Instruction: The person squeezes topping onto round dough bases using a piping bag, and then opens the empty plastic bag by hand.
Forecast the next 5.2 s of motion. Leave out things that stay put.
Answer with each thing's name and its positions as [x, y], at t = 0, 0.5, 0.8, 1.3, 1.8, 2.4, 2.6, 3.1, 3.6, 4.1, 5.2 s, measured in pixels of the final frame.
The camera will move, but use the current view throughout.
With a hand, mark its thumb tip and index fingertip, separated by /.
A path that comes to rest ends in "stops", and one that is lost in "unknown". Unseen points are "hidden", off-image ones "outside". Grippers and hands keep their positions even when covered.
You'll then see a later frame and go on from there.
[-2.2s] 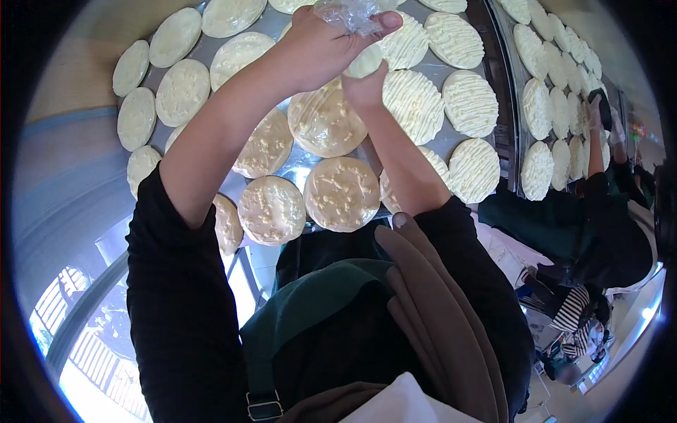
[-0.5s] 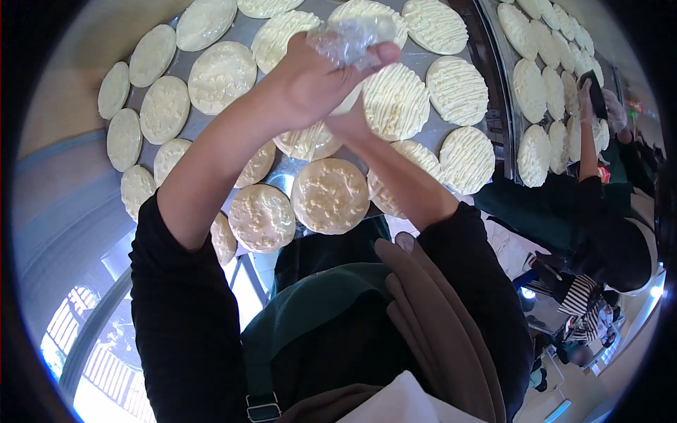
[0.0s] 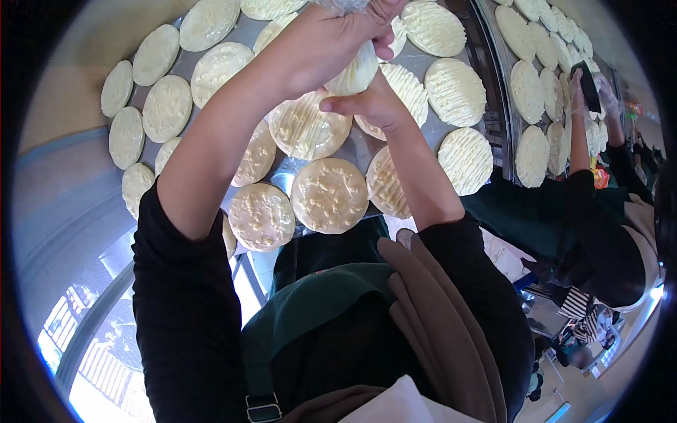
clear plastic piping bag of cream topping: [354, 61] [370, 65] [348, 77] [354, 64] [356, 75] [359, 91] [366, 78] [327, 146] [306, 176] [297, 176] [335, 178]
left hand: outside/[390, 33] [453, 17]/[417, 37] [426, 25]/[402, 40] [398, 15]/[378, 29] [399, 42]/[374, 45] [411, 59]/[385, 57] [410, 52]/[385, 50] [381, 122]/[351, 117] [349, 209]/[328, 169] [322, 198]/[313, 155] [360, 201]/[347, 175]
right hand: [322, 100]/[325, 61] [313, 90]/[319, 73] [297, 119]/[304, 105] [325, 89]/[328, 70] [326, 100]/[331, 82] [329, 117]/[336, 95] [338, 94]/[342, 79] [307, 203]/[296, 158] [277, 190]/[276, 163] [274, 186]/[278, 168] [312, 171]/[317, 152]

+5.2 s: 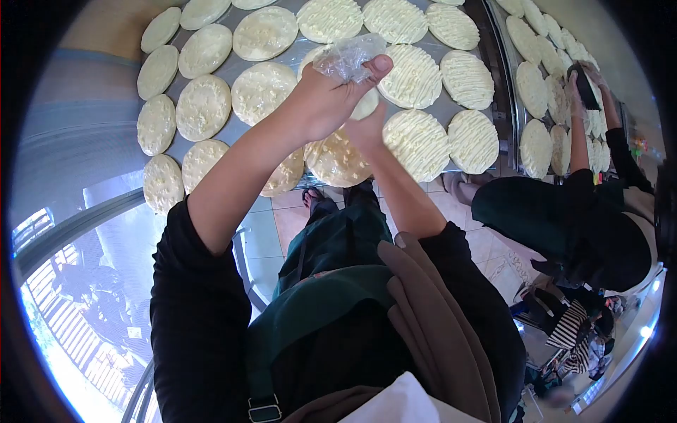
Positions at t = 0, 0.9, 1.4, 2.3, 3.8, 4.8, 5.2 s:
clear plastic piping bag of cream topping: [360, 93] [367, 107] [364, 121] [390, 105] [407, 122] [419, 131] [436, 106]
left hand: [390, 64]/[375, 72] [410, 79]/[389, 91] [414, 96]/[396, 101] [449, 82]/[422, 100] [466, 106]/[437, 112] [476, 114]/[445, 118] [484, 92]/[458, 100]
right hand: [335, 104]/[343, 88] [339, 124]/[343, 108] [339, 141]/[342, 126] [359, 127]/[365, 101] [370, 129]/[374, 114] [381, 140]/[384, 128] [400, 111]/[406, 101]

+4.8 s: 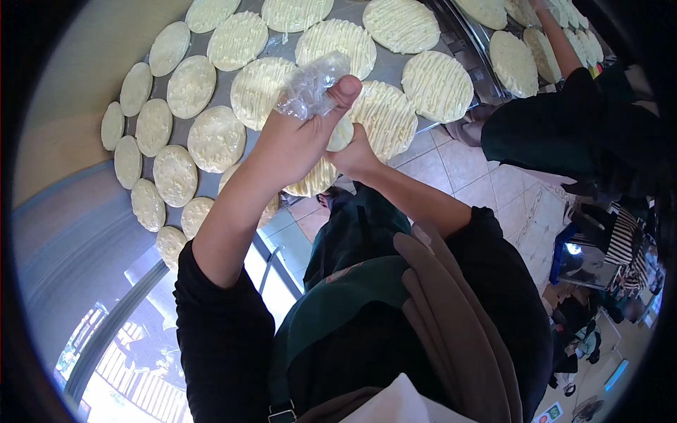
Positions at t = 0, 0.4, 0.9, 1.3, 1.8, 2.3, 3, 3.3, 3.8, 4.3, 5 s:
clear plastic piping bag of cream topping: [334, 121] [339, 83] [182, 135] [167, 182] [178, 190] [193, 185] [207, 193] [202, 179] [214, 178] [182, 197] [194, 209]
left hand: [353, 79]/[342, 97] [352, 45]/[345, 67] [125, 119]/[173, 117] [128, 197]/[160, 172] [139, 199]/[160, 185] [158, 198]/[175, 184] [168, 207]/[183, 194] [167, 199]/[184, 185] [184, 191]/[198, 173] [181, 209]/[198, 189] [183, 213]/[174, 208]
right hand: [316, 141]/[313, 128] [320, 103]/[321, 89] [191, 165]/[198, 148] [176, 197]/[181, 186] [193, 200]/[191, 185] [203, 184]/[203, 171] [221, 190]/[222, 179] [211, 173]/[213, 161] [219, 180]/[224, 164] [182, 227]/[173, 189] [177, 213]/[170, 195]

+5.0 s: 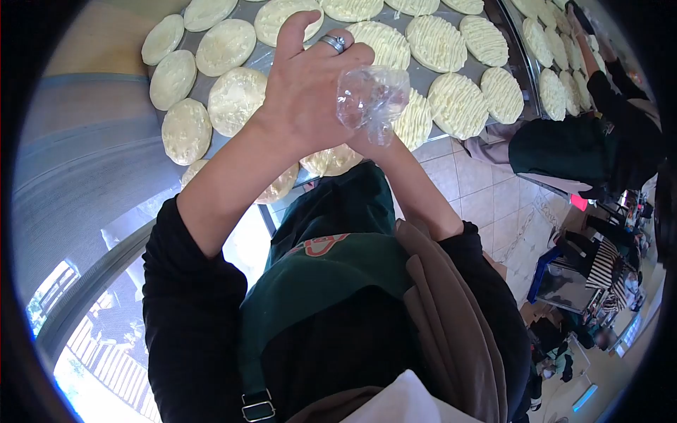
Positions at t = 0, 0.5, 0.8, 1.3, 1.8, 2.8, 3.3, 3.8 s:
clear plastic piping bag of cream topping: [370, 104] [375, 90] [376, 94] [377, 100] [385, 104] [398, 91] [385, 73] [319, 2]
left hand: [370, 98]/[363, 89] [400, 84]/[398, 83] [403, 94]/[393, 87] [397, 98]/[389, 89] [411, 108]/[397, 96] [415, 94]/[407, 85] [420, 74]/[413, 67] outside
right hand: [316, 109]/[312, 86] [317, 141]/[321, 112] [314, 124]/[318, 110] [327, 127]/[333, 106] [336, 121]/[346, 98] [365, 103]/[369, 91] [348, 104]/[354, 75] [278, 26]/outside

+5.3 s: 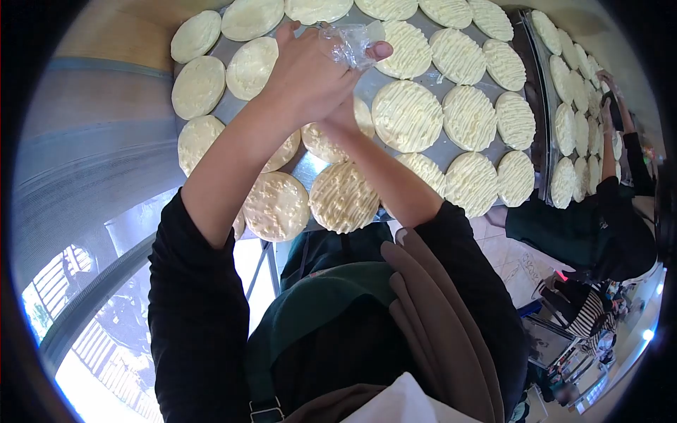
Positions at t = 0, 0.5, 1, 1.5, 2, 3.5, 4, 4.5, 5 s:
clear plastic piping bag of cream topping: [349, 55] [362, 60] [371, 62] [379, 67] [384, 84] [401, 91] [401, 57] outside outside
left hand: [384, 53]/[357, 52] [401, 62]/[362, 59] [409, 64]/[371, 58] [415, 72]/[372, 67] [423, 90]/[387, 84] [439, 103]/[407, 93] [457, 39]/[432, 58] outside outside
right hand: [306, 94]/[307, 81] [318, 86]/[322, 73] [336, 69]/[338, 55] [340, 82]/[344, 73] [339, 106]/[343, 91] [364, 116]/[364, 106] [364, 93]/[375, 62] [306, 3]/outside [299, 9]/outside

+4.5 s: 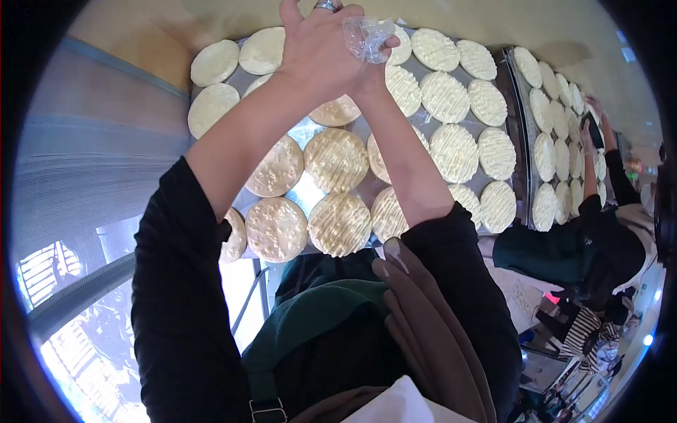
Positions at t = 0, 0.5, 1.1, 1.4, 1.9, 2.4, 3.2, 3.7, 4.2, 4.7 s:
clear plastic piping bag of cream topping: [367, 44] [356, 5] [339, 15] [340, 17] [350, 21] [365, 23] [374, 25] [382, 30] [382, 43] [384, 46]
left hand: [381, 41]/[360, 35] outside/[356, 5] [355, 10]/[346, 15] [359, 12]/[360, 14] [365, 17]/[365, 21] [390, 14]/[375, 20] [402, 16]/[381, 23] [413, 20]/[391, 26] [408, 36]/[387, 42] [413, 41]/[387, 50]
right hand: [321, 51]/[333, 28] [313, 54]/[313, 45] [311, 49]/[313, 40] [306, 55]/[307, 49] [319, 57]/[320, 53] [338, 51]/[338, 48] [348, 58]/[349, 54] [353, 65]/[351, 63] [341, 88]/[342, 83] [354, 86]/[355, 83]

